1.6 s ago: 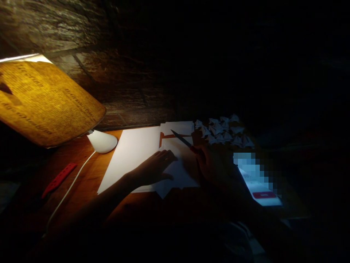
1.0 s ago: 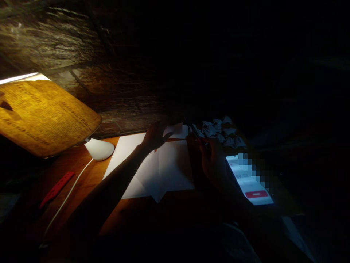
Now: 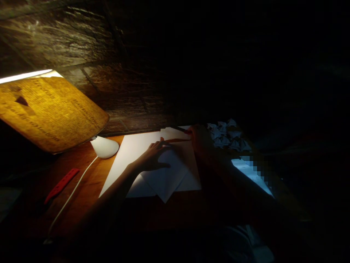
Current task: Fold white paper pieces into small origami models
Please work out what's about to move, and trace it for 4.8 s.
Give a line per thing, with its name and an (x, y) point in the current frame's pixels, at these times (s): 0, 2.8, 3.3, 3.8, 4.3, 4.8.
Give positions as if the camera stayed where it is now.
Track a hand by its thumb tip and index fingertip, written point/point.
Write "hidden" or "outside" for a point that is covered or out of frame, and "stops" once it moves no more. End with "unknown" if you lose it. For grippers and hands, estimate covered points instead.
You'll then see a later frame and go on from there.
creased white paper square: (164, 173) (176, 161) (176, 159) (176, 155) (176, 154) (178, 153)
left hand: (169, 166)/(174, 149) (165, 142)/(167, 147) (166, 145)/(167, 149) (169, 149)/(169, 149) stops
right hand: (191, 134)/(187, 134) (184, 146)/(189, 149) (185, 144)/(187, 146) unknown

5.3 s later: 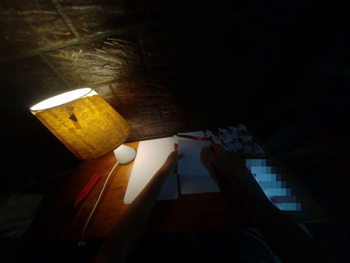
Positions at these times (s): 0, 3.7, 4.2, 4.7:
left hand: (186, 154)/(187, 154) (187, 155)/(184, 146) (174, 144)/(186, 147) (186, 154)/(191, 149)
right hand: (202, 147)/(209, 152) (200, 150)/(200, 148) (201, 151)/(201, 147) (199, 154)/(200, 148)

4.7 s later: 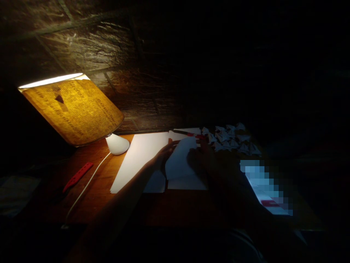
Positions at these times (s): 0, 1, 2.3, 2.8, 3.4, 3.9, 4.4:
creased white paper square: (182, 158) (183, 155) (183, 150) (184, 150) (187, 146) (187, 146) (186, 150)
left hand: (175, 147)/(183, 144) (181, 156)/(184, 149) (166, 149)/(178, 143) (178, 152)/(178, 150) (177, 150)/(180, 145) (177, 152)/(180, 148) (177, 152)/(180, 149)
right hand: (191, 150)/(192, 144) (181, 156)/(185, 153) (192, 146)/(195, 148) (193, 144)/(193, 147) (198, 145)/(203, 145) (200, 145)/(203, 146) (197, 146)/(198, 144)

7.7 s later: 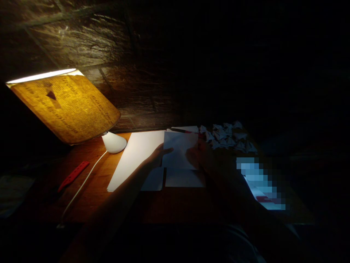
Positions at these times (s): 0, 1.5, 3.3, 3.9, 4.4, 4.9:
creased white paper square: (181, 150) (178, 155) (180, 144) (182, 150) (184, 144) (181, 157)
left hand: (175, 150)/(175, 144) (176, 156)/(179, 145) (172, 145)/(174, 144) (169, 147)/(172, 148) (171, 152)/(178, 146) (181, 158)/(182, 146)
right hand: (191, 148)/(194, 148) (186, 145)/(183, 144) (191, 143)/(191, 141) (198, 143)/(194, 144) unknown

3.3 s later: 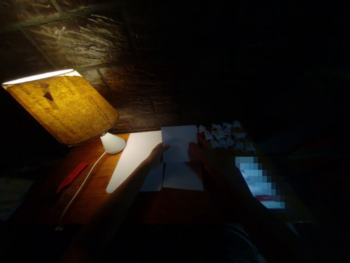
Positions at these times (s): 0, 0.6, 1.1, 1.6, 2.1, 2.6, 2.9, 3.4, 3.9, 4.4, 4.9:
creased white paper square: (179, 144) (181, 151) (183, 144) (180, 157) (170, 151) (169, 151) (173, 144) (175, 145) (175, 146) (176, 146) (177, 144)
left hand: (172, 145)/(173, 144) (168, 147)/(171, 149) (170, 152)/(177, 146) (181, 158)/(181, 146) (174, 152)/(175, 140) (172, 146)/(169, 140) (176, 147)/(171, 146) (179, 149)/(175, 144) (178, 149)/(174, 148) (178, 149)/(174, 149) (176, 147)/(174, 147)

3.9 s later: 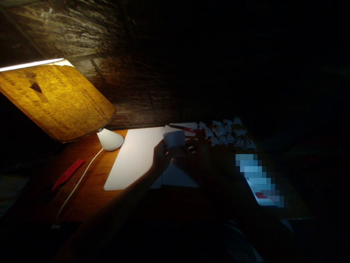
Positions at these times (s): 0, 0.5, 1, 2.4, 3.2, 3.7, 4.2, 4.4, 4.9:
creased white paper square: (175, 143) (176, 143) (177, 141) (171, 152) (171, 153) (173, 152) (176, 155) (180, 160) (181, 160)
left hand: (178, 146)/(174, 145) (178, 146)/(174, 146) (176, 144)/(174, 144) (176, 146)/(171, 146) (176, 146)/(171, 149) (175, 144)/(170, 149) (177, 146)/(174, 151) (181, 151)/(178, 153) (182, 150)/(178, 154)
right hand: (181, 147)/(180, 148) (182, 146)/(180, 147) (184, 144)/(182, 144) (178, 152)/(179, 157) (177, 151)/(179, 156) (179, 149)/(181, 155) (180, 145)/(185, 154) (182, 142)/(189, 152) (185, 140)/(191, 151)

